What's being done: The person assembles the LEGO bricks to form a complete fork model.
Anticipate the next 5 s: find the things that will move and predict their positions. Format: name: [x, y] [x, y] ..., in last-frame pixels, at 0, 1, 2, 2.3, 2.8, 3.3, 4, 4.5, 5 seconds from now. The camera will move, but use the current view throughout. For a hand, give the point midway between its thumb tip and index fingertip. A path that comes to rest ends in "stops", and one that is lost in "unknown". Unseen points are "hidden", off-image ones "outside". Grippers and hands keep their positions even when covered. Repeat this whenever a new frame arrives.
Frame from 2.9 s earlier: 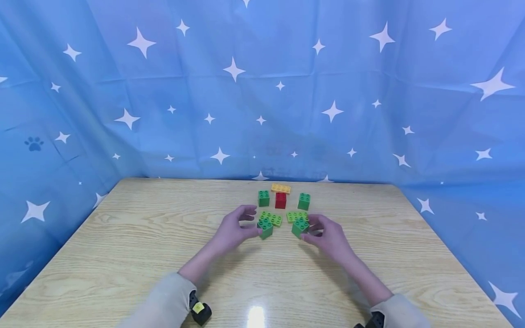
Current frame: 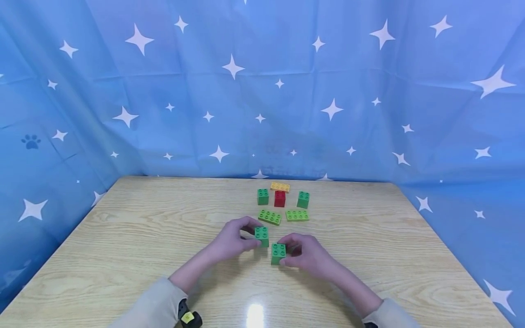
green square brick: [262, 236] [275, 242] [278, 243] [278, 244] [278, 244] [278, 244] [278, 244] [270, 239] [242, 225]
green square brick: [279, 254] [275, 257] [276, 259] [276, 259] [276, 259] [276, 259] [276, 258] [268, 255] [242, 240]
left hand: [269, 235] [282, 241] [284, 244] [284, 245] [284, 245] [284, 245] [277, 249] [272, 244] [246, 229]
right hand: [285, 253] [283, 253] [283, 256] [283, 256] [283, 256] [283, 256] [286, 249] [278, 244] [252, 229]

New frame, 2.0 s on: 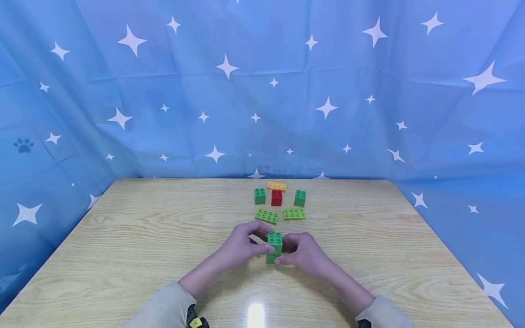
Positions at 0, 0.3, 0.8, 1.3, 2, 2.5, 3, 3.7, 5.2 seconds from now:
green square brick: [275, 242] [274, 243] [274, 243] [275, 243] [274, 243] [267, 238] [239, 225] [225, 220] hidden
green square brick: [273, 258] [273, 258] [273, 258] [273, 258] [273, 258] [265, 254] [239, 239] [225, 234] hidden
left hand: [281, 243] [281, 243] [281, 244] [281, 244] [274, 248] [269, 243] [243, 229] [227, 224] [270, 208]
right hand: [280, 255] [280, 255] [280, 255] [280, 255] [283, 248] [275, 243] [249, 229] [235, 224] [303, 207]

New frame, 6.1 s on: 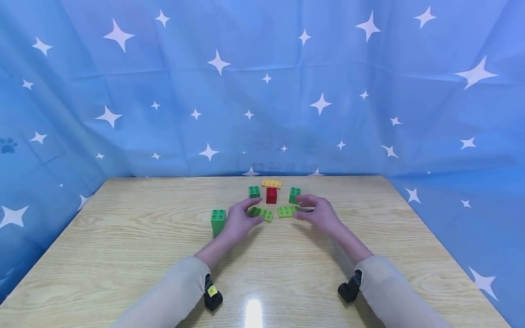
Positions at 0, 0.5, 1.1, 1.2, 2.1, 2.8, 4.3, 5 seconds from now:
lime green flat plate: [262, 214] [262, 214] [264, 215] [265, 215] [267, 222] [269, 228] hidden [269, 227]
lime green flat plate: [289, 211] [289, 211] [288, 211] [289, 212] [292, 222] [292, 227] stops
left hand: [269, 208] [268, 209] [269, 214] [270, 214] [271, 223] [272, 228] unknown
right hand: [302, 207] [300, 210] [300, 211] [300, 212] [303, 222] [304, 227] [302, 228] [309, 199]

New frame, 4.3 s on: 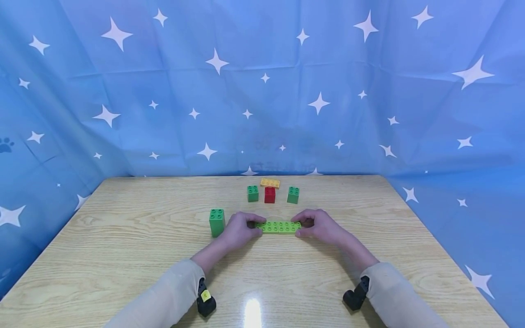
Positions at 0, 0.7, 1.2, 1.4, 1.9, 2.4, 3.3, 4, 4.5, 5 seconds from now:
green square brick: [293, 195] [293, 195] [293, 194] [293, 195] [293, 198] [293, 204] [297, 220] stops
right hand: [300, 227] [308, 198] [302, 190] [300, 190] [300, 194] [301, 200] [306, 217] stops

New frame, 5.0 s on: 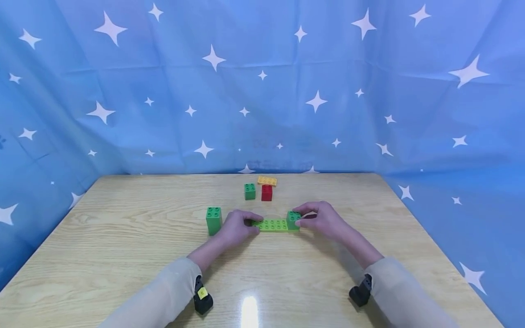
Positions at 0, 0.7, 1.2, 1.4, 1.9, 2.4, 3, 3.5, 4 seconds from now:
right hand: [301, 218] [301, 218] [300, 198] [294, 192] [279, 188] [275, 185] [273, 187] [275, 190] [279, 194]

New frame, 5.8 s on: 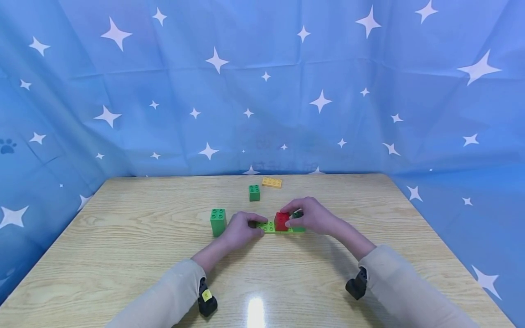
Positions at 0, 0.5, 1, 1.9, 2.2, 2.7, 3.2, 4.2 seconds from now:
right hand: [290, 219] [289, 219] [288, 220] [287, 220] [287, 220] [287, 221] [292, 221] [259, 188]

